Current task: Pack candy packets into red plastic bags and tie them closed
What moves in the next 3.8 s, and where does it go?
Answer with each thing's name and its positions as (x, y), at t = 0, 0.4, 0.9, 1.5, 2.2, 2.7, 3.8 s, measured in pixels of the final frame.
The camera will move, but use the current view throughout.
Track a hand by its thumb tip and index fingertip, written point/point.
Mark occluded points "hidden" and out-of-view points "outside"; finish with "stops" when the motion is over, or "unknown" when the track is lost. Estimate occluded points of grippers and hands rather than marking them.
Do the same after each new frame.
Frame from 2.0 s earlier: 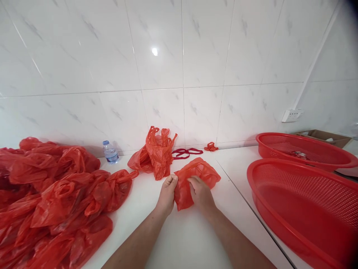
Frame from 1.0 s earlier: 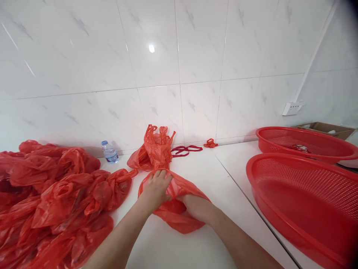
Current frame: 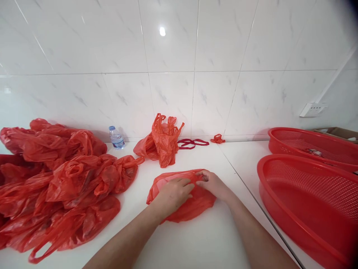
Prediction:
red plastic bag: (185, 197) (187, 196) (186, 196) (194, 207) (191, 201) (194, 212) (186, 201)
left hand: (189, 196)/(193, 191) (176, 200)/(191, 187) (181, 205)/(190, 194) (178, 226)/(195, 221) (174, 213)/(188, 217) (184, 223)/(190, 229) (176, 209)/(178, 184)
right hand: (199, 181)/(197, 176) (218, 163)/(219, 163) (184, 188)/(180, 192) (191, 195)/(191, 182) (192, 180)/(190, 184) (185, 200)/(181, 192) (188, 201)/(182, 184)

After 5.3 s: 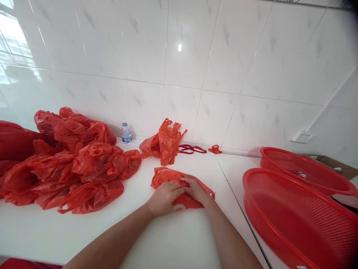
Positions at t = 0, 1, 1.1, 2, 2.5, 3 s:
red plastic bag: (182, 188) (180, 190) (180, 190) (175, 207) (181, 192) (182, 190)
left hand: (182, 202)/(182, 194) (177, 209)/(180, 217) (177, 210)/(180, 218) (159, 185)/(161, 170) (171, 191)/(174, 184) (169, 199)/(178, 189)

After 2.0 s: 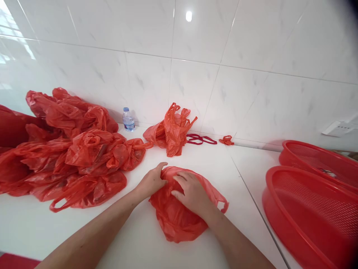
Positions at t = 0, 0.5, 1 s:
red plastic bag: (183, 205) (191, 190) (192, 187)
left hand: (165, 180)/(167, 163) (179, 189)/(184, 181) (177, 197)/(187, 186)
right hand: (176, 190)/(173, 179) (178, 187)/(176, 171) (181, 182)/(183, 166)

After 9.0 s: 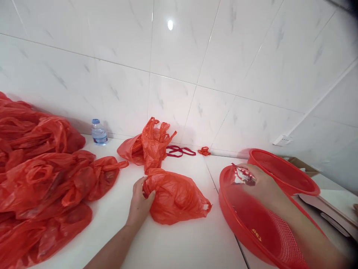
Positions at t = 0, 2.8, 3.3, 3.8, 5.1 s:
handful of red and white candy packets: (244, 176) (175, 187) stops
handful of red candy packets with yellow print: (256, 235) (245, 205) (193, 197) (182, 204) (182, 204)
left hand: (153, 190)/(146, 177) (152, 196)/(153, 183) (153, 196)/(153, 183) (154, 196)/(154, 183) (154, 193)/(150, 181)
right hand: (244, 183)/(236, 168) (244, 203)/(250, 205) (191, 199)/(191, 194) (209, 212)/(210, 218) (201, 202)/(200, 210)

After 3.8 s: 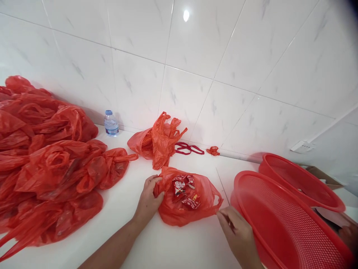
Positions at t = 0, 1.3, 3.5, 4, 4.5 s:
left hand: (162, 191)/(163, 179) (163, 188)/(159, 176) (165, 186)/(164, 177) stops
right hand: (219, 215)/(220, 222) (210, 203)/(208, 211) unknown

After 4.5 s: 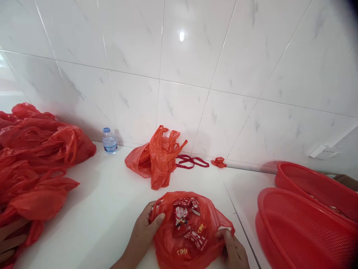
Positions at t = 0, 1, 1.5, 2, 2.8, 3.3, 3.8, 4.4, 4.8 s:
red plastic bag: (189, 230) outside (181, 267) (179, 242) (179, 224) (177, 227) (176, 232) (177, 238) (177, 238)
left hand: (165, 212)/(165, 203) outside/(122, 207) outside/(173, 238) (162, 205)/(170, 207) (170, 188)/(174, 189) (161, 185)/(170, 198) (166, 190)/(167, 195) (180, 202)/(176, 195) (178, 199)/(181, 187)

